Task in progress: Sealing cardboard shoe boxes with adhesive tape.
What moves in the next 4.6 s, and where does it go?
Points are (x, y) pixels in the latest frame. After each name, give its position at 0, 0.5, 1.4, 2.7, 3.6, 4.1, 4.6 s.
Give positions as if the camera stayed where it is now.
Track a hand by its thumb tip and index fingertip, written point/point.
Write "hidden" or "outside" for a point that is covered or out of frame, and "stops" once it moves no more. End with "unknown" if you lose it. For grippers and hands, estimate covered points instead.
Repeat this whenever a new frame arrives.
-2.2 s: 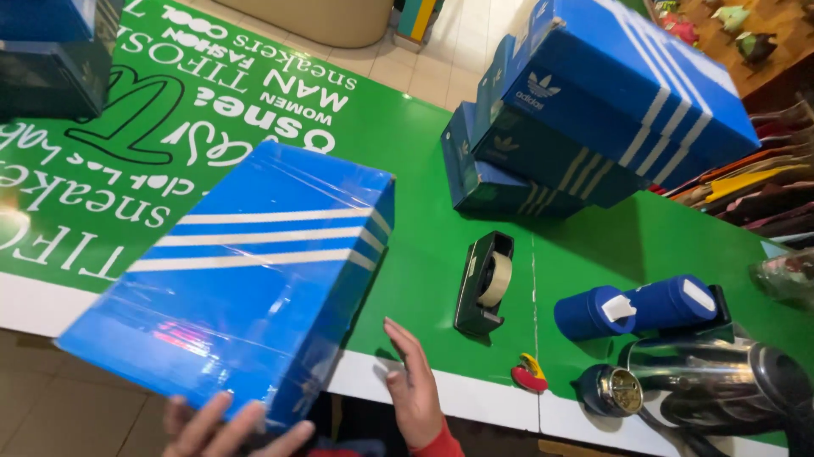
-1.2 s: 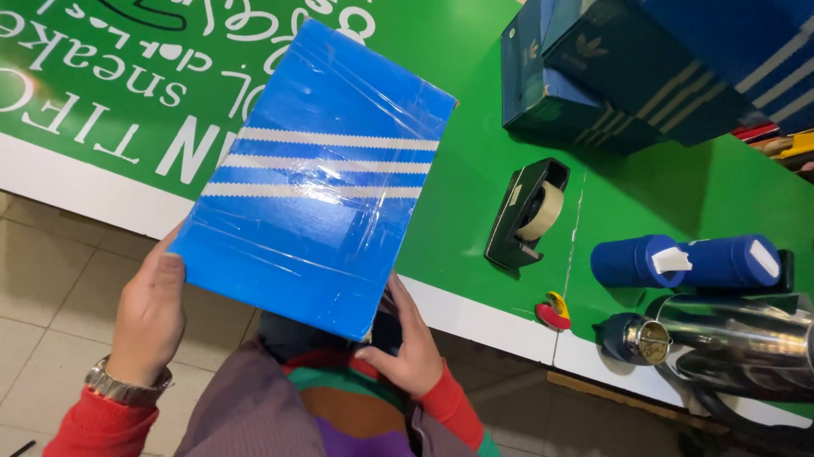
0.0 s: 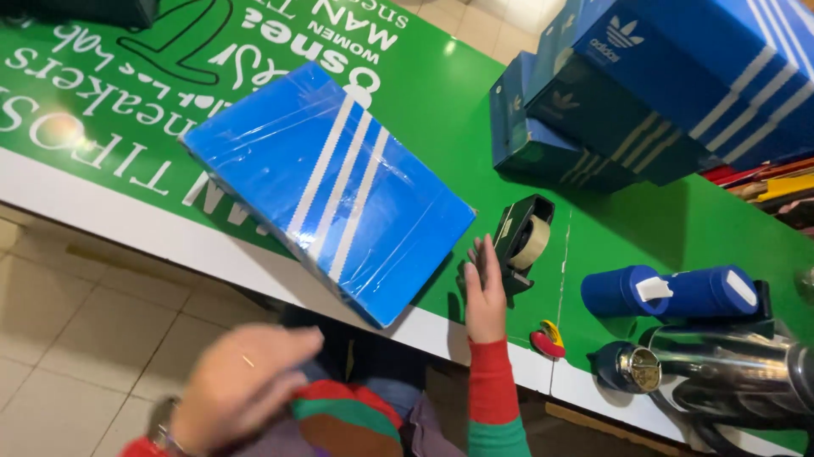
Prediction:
blue Adidas shoe box with taped lid: (331, 193) (337, 198) (380, 174) (322, 191) (315, 197) (305, 201) (296, 200)
small red and yellow stapler: (548, 340) (548, 340) (548, 340) (535, 339) (460, 243) (448, 224) (442, 230)
left hand: (299, 378)/(308, 340) (151, 139)/(200, 133) (303, 104)/(283, 14) unknown
right hand: (467, 268)/(487, 239) (444, 305)/(456, 269) (523, 205)/(548, 164) (523, 347)/(550, 317) (450, 228)/(459, 230) (414, 229)/(473, 241) (416, 241)/(449, 217)

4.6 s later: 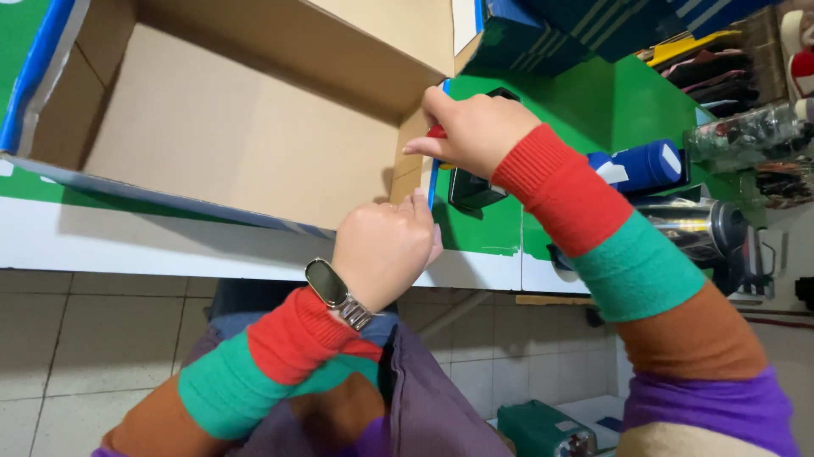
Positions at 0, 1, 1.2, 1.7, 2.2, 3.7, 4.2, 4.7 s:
blue Adidas shoe box with taped lid: (242, 108) (271, 101) (271, 101) (274, 106) (283, 110) (359, 113) stops
small red and yellow stapler: (438, 132) (423, 176) (411, 180) hidden hidden outside outside (359, 134)
left hand: (426, 219)/(415, 204) (393, 246)/(394, 217) (397, 249)/(396, 218) (400, 251)/(399, 219) (407, 251)/(404, 223) (135, 4)/(123, 28) (133, 5)/(122, 27) (137, 19)/(128, 30)
right hand: (410, 148)/(442, 115) (435, 200)/(409, 165) (432, 194)/(416, 173) (428, 176)/(428, 165) (432, 191)/(432, 178) (195, 13)/outside (176, 22)/outside outside

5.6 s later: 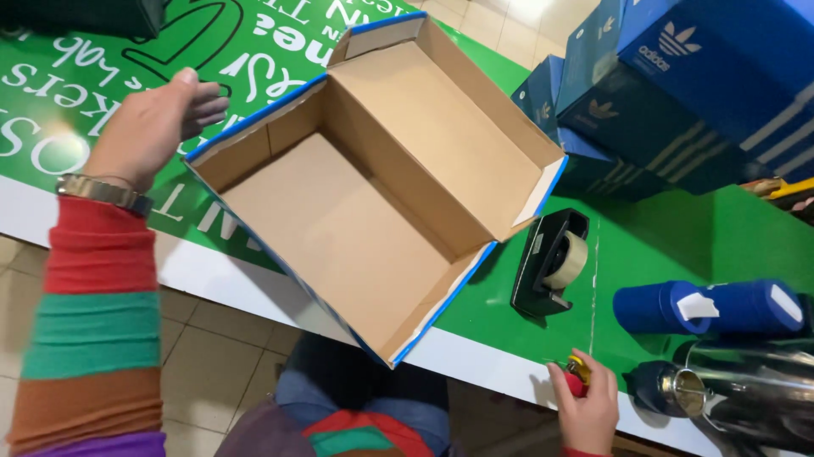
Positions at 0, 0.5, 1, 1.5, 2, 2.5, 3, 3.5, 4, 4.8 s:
blue Adidas shoe box with taped lid: (369, 190) (359, 194) (367, 196) (369, 195) (382, 210) (391, 216) (389, 209) (392, 205) (379, 214) (345, 212)
small red and yellow stapler: (576, 376) (595, 354) (584, 362) (548, 325) (288, 136) (260, 132) (252, 133) (372, 240) (515, 367) (576, 380)
left hand: (189, 77)/(218, 91) (171, 171)/(152, 164) (183, 171)/(175, 165) (228, 135)/(212, 137) (237, 142)/(222, 155) (239, 140)/(223, 154) (238, 140)/(225, 155) (239, 142)/(225, 154) (259, 152)/(227, 150) (226, 178)/(193, 188)
right hand: (554, 367)/(580, 352) (563, 345)/(598, 328) (552, 353)/(582, 333) (516, 324)/(548, 289) (302, 157)/(289, 115) (279, 149)/(256, 112) (267, 144)/(263, 116) (281, 148)/(270, 104) (475, 370)/(504, 331) (558, 370)/(588, 362)

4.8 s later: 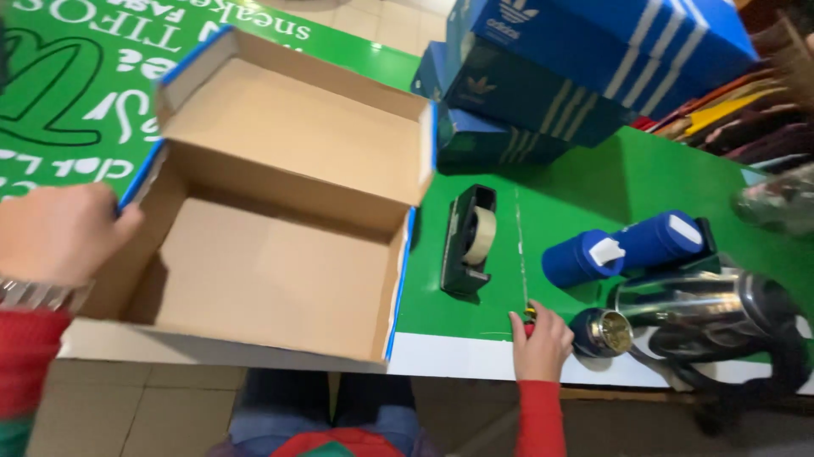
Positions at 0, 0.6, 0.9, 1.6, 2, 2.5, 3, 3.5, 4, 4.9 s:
blue Adidas shoe box with taped lid: (273, 216) (284, 213) (283, 200) (244, 259) (244, 259) (287, 247) (319, 257) (305, 246) (197, 182) (206, 210)
left hand: (136, 207)/(102, 224) (106, 102)/(143, 132) (122, 94)/(150, 110) (70, 209)/(103, 182) (34, 285)/(76, 249) outside/(121, 274) (210, 375)/(166, 302) (245, 371)/(179, 311) (267, 333)/(181, 293) (258, 357)/(279, 231)
right hand: (513, 317)/(537, 303) (468, 171)/(444, 163) (429, 134)/(413, 127) (475, 233)/(446, 201) (454, 301)/(420, 264) (424, 311)/(433, 282) (447, 166)/(483, 124) (396, 234)/(401, 201) (354, 276)/(327, 245) (438, 340)/(420, 344)

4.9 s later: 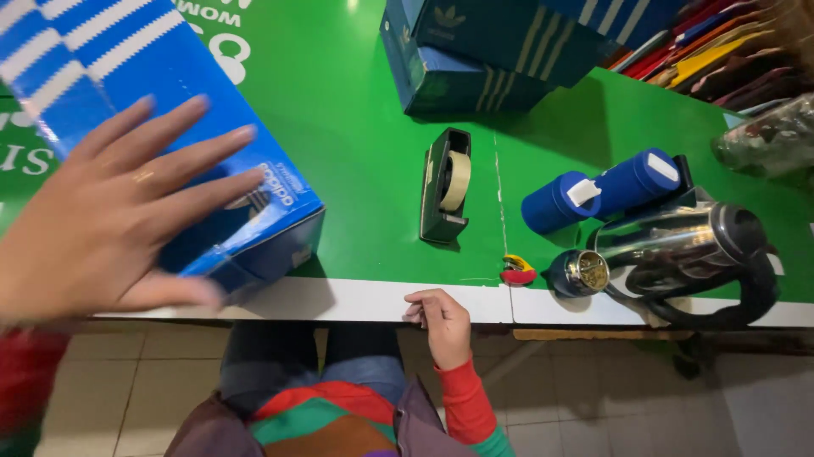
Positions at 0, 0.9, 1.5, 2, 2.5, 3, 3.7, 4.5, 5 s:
blue Adidas shoe box with taped lid: (159, 133) (211, 103) (208, 107) (229, 126) (229, 126) (229, 126) (229, 126) (202, 63) (230, 84)
left hand: (229, 300)/(249, 164) (334, 150)/(335, 114) (346, 129)/(332, 95) (321, 325)/(328, 302) (445, 247)/(441, 222) (444, 238)/(442, 226) (408, 290)/(414, 267) (389, 98)/(342, 78) (376, 150)/(372, 91)
right hand: (428, 295)/(411, 299) (242, 269)/(327, 212) (392, 312)/(395, 288) (460, 281)/(469, 258) (464, 217)/(455, 219) (469, 275)/(457, 276) (472, 320)/(482, 318) (321, 264)/(445, 172) (345, 235)/(458, 150)

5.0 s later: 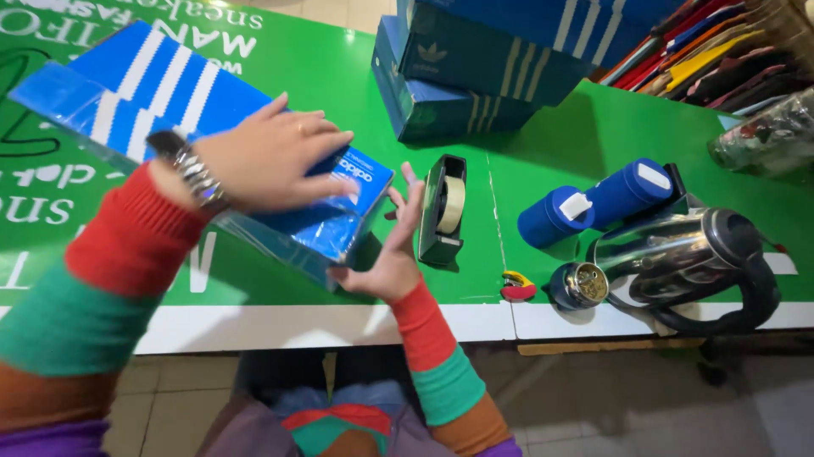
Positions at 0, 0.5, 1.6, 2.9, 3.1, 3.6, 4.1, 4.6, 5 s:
blue Adidas shoe box with taped lid: (210, 152) (216, 166) (195, 172) (212, 171) (207, 168) (202, 171) (222, 172) (212, 175) (201, 176)
left hand: (348, 191)/(341, 137) (315, 287)/(350, 164) (307, 285)/(337, 167) (307, 295)/(337, 172) (308, 293)/(337, 172) (302, 295)/(334, 173) (303, 298)/(340, 170) (309, 297)/(343, 171) (309, 294)/(343, 174)
right hand: (331, 271)/(425, 180) (400, 262)/(422, 211) (356, 262)/(367, 280) (371, 301)/(383, 295) (344, 354)/(329, 280) (370, 299)/(355, 247) (463, 249)/(457, 246) (444, 242)/(441, 240) (445, 269)/(436, 266)

